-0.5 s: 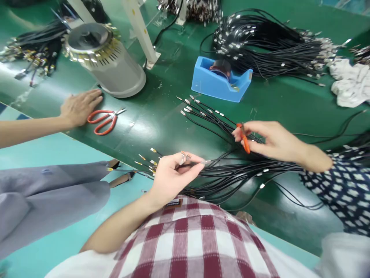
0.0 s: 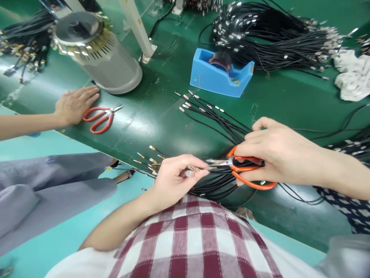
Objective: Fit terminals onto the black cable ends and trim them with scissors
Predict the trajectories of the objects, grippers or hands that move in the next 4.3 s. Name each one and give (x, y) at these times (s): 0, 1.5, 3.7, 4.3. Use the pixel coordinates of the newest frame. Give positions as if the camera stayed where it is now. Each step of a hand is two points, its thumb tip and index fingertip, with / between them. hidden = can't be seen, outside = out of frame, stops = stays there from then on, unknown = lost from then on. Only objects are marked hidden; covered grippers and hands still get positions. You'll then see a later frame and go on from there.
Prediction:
orange-handled scissors: (244, 167) (244, 176) (270, 118) (269, 115)
small bunch of black cables with terminals: (215, 177) (215, 183) (199, 163) (186, 163)
left hand: (205, 171)/(206, 170) (206, 175)/(207, 175) (173, 136)/(168, 139) (163, 143)/(171, 147)
right hand: (235, 170)/(247, 166) (235, 174)/(256, 173) (263, 117)/(266, 117) (151, 135)/(158, 141)

